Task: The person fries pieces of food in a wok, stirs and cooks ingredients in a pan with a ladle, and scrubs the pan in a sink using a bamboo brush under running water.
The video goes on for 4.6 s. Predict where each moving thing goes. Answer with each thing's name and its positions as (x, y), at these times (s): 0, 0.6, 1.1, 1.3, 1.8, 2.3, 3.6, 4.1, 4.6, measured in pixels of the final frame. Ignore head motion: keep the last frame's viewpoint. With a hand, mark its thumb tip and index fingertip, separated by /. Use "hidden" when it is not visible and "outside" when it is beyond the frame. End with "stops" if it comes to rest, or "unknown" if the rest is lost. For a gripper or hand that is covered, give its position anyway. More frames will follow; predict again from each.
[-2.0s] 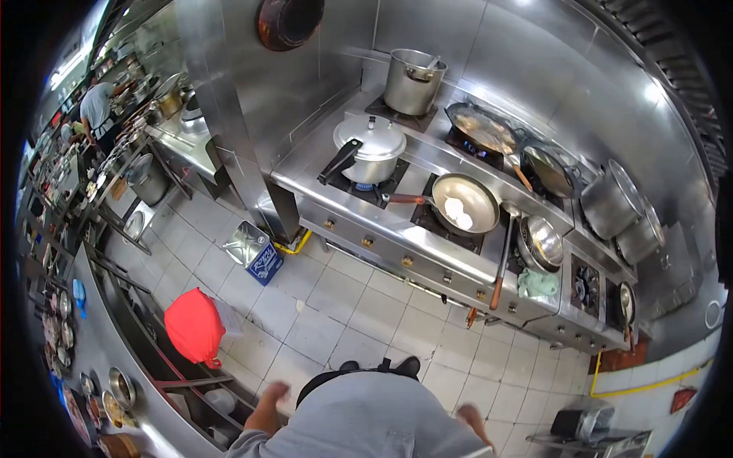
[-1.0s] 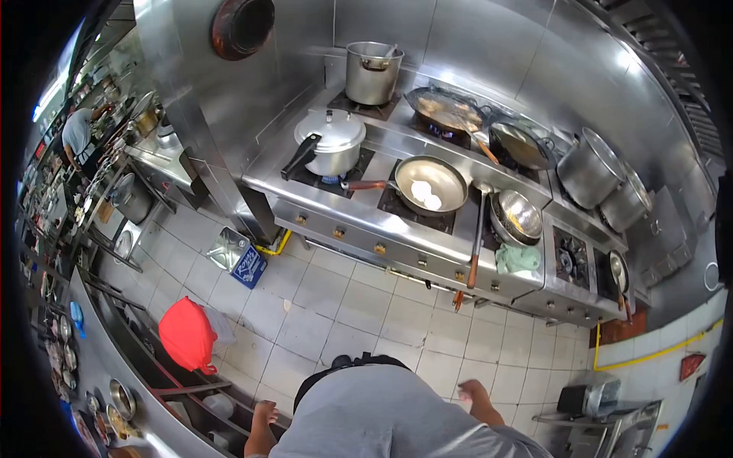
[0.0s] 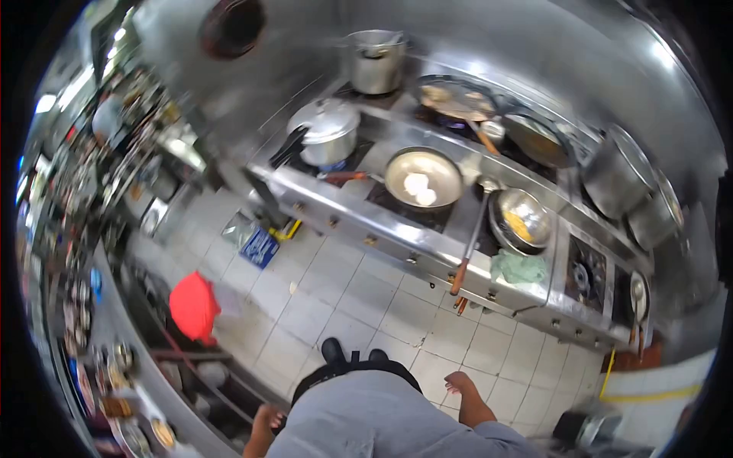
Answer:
small steel bowl of pale food: (163, 433) (163, 433) (163, 433) (163, 433) (154, 413) (198, 312) (253, 304) (272, 275) (290, 283)
wire skimmer with wooden handle: (473, 126) (473, 126) (473, 126) (473, 126) (473, 126) (473, 126) (473, 126) (469, 114) (470, 103)
left hand: (278, 403)/(283, 409) (283, 405)/(284, 406) (248, 416)/(252, 418) (178, 423)/(182, 424) (163, 417)/(163, 418) (203, 328)/(204, 324) (250, 322)/(252, 319) (270, 295)/(270, 294) (289, 303)/(288, 302)
right hand: (442, 378)/(444, 383) (383, 324)/(385, 324) (376, 319)/(379, 318) (353, 316)/(357, 316) (340, 323)/(345, 325) (324, 341)/(326, 341) (420, 256)/(434, 243) (483, 144)/(490, 129) (482, 121)/(486, 118)

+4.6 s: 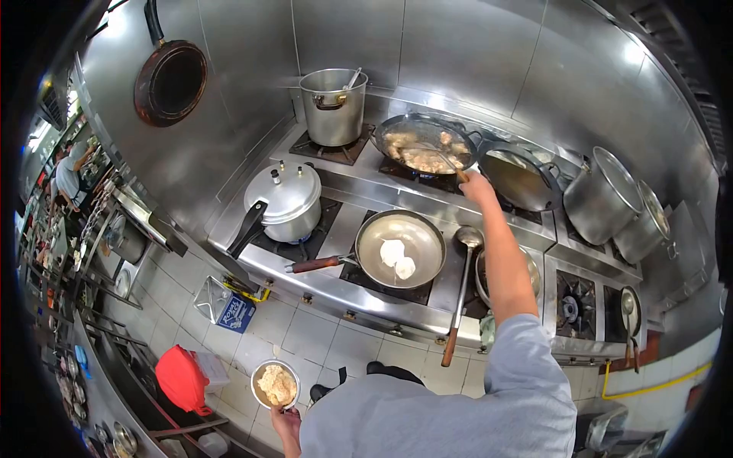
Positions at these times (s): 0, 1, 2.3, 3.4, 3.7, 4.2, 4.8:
small steel bowl of pale food: (275, 385) (289, 375) (285, 370) (291, 380) (287, 374) stops
wire skimmer with wooden handle: (444, 158) (468, 150) (462, 160) (438, 163) (442, 161) (443, 167) (456, 155)
batch of fried meat pieces: (424, 155) (424, 155) (424, 155) (412, 146) (418, 149) stops
left hand: (279, 403)/(277, 401) (292, 395)/(289, 392) (286, 390)/(284, 388) (294, 399)/(291, 396) (291, 395)/(287, 391) stops
right hand: (462, 186)/(465, 179) (490, 181)/(492, 186) (482, 185)/(482, 193) (461, 189)/(457, 184) (464, 196)/(463, 186) (467, 208)/(470, 190) (488, 198)/(490, 180)

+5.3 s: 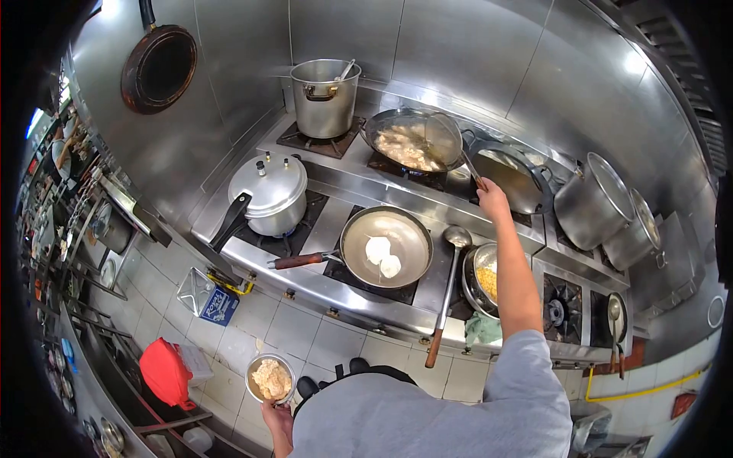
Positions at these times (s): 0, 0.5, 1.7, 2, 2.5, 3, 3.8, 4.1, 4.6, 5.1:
small steel bowl of pale food: (270, 378) (270, 373) (271, 376) (272, 378) (272, 374) (274, 374) (272, 377) (271, 379) (278, 362) (264, 369)
wire skimmer with wooden handle: (460, 151) (454, 164) (431, 164) (431, 163) (431, 159) (431, 155) (461, 149) (464, 141) (453, 160) (434, 158)
left hand: (272, 398)/(269, 395) (271, 393)/(267, 390) (273, 395)/(270, 393) (274, 397)/(271, 395) (274, 395)/(271, 392) (274, 394)/(272, 391) (274, 398)/(272, 395) (273, 399)/(270, 395) (277, 382)/(274, 378) (265, 387)/(262, 385)
right hand: (480, 190)/(483, 178) (462, 186)/(460, 192) (455, 197)/(451, 189) (459, 198)/(455, 188) (453, 198)/(452, 185) (452, 202)/(456, 183) (462, 180)/(466, 169) (470, 188)/(477, 174) (464, 202)/(468, 188) (457, 198)/(456, 186)

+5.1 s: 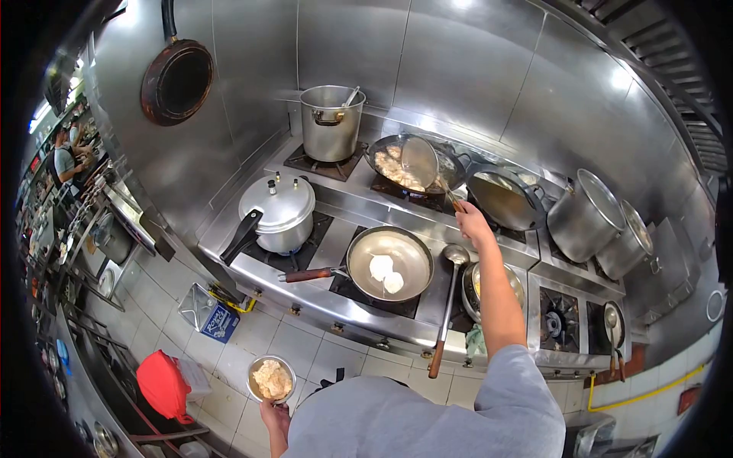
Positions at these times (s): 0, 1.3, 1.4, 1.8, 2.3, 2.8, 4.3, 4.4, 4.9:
small steel bowl of pale food: (271, 379) (245, 396) (247, 400) (255, 399) (255, 389) (253, 403) (252, 403) (251, 402) (252, 391)
wire skimmer with wooden handle: (435, 179) (432, 173) (434, 171) (433, 182) (407, 180) (408, 170) (403, 178) (403, 179) (405, 184)
batch of fried meat pieces: (395, 169) (395, 169) (395, 169) (395, 169) (399, 163) (403, 157) (396, 162) stops
left hand: (272, 397)/(268, 395) (247, 413)/(246, 411) (249, 418)/(248, 415) (257, 416)/(255, 414) (258, 408)/(254, 404) (258, 420)/(255, 418) (257, 420)/(254, 418) (257, 420)/(254, 418) (255, 409)/(252, 406)
right hand: (457, 215)/(455, 204) (443, 203)/(441, 197) (442, 202)/(442, 193) (439, 210)/(438, 209) (417, 192)/(418, 194) (410, 178)/(410, 181) (417, 199)/(416, 197) (420, 202)/(418, 197) (427, 204)/(425, 204)

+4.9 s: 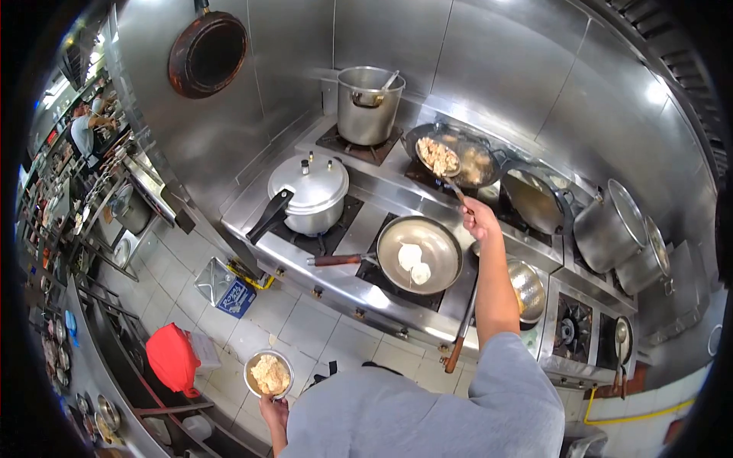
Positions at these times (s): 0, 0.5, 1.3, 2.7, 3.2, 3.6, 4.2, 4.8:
small steel bowl of pale food: (268, 374) (269, 371) (269, 379) (265, 388) (270, 381) (272, 380) (274, 377) (292, 386)
wire skimmer with wooden handle: (446, 176) (453, 173) (479, 184) (436, 166) (467, 139) (494, 110) (500, 118) (490, 190)
batch of fried meat pieces: (438, 156) (448, 157) (458, 168) (431, 147) (456, 121) (486, 86) (494, 93) (478, 162)
left hand: (269, 392)/(267, 389) (270, 390)/(268, 387) (269, 397)/(267, 395) (271, 406)/(266, 403) (272, 400)/(269, 398) (273, 399)/(270, 395) (273, 397)/(270, 394) (288, 404)/(286, 400)
right hand: (466, 199)/(463, 199) (460, 187)/(461, 191) (490, 208)/(488, 206) (443, 187)/(444, 188) (479, 157)/(478, 161) (505, 138)/(505, 145) (515, 157)/(515, 160) (516, 233)/(513, 232)

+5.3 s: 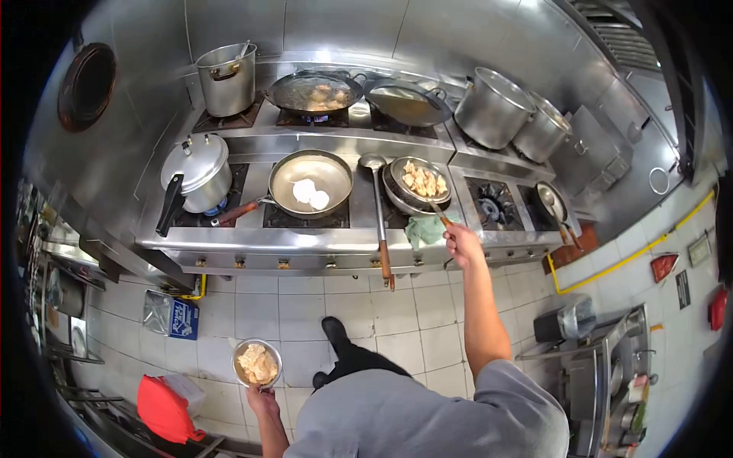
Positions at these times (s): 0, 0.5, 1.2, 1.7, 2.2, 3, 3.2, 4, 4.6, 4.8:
small steel bowl of pale food: (257, 363) (279, 380) (274, 379) (272, 384) (275, 381) (275, 380) (275, 380) (270, 375) (256, 388) (253, 392)
wire skimmer with wooden handle: (433, 203) (436, 199) (436, 199) (436, 199) (436, 199) (436, 199) (437, 200) (418, 186) (367, 177) (409, 180)
batch of fried meat pieces: (424, 180) (419, 183) (419, 183) (419, 183) (419, 183) (419, 183) (419, 183) (405, 159) (295, 202) (295, 202)
left hand: (258, 383)/(255, 378) (276, 397)/(273, 392) (274, 399)/(269, 393) (272, 402)/(267, 398) (275, 399)/(271, 395) (275, 399)/(271, 395) (276, 399)/(272, 395) (271, 395)/(266, 391) (259, 406)/(256, 403) (257, 409)/(254, 407)
right hand: (449, 225)/(447, 225) (408, 325)/(403, 324) (382, 350)/(381, 348) (399, 357)/(400, 357) (391, 362)/(391, 360) (479, 233)/(449, 237) (473, 201)/(451, 211) (445, 235)/(442, 229) (371, 246)/(378, 228) (399, 236)/(403, 226)

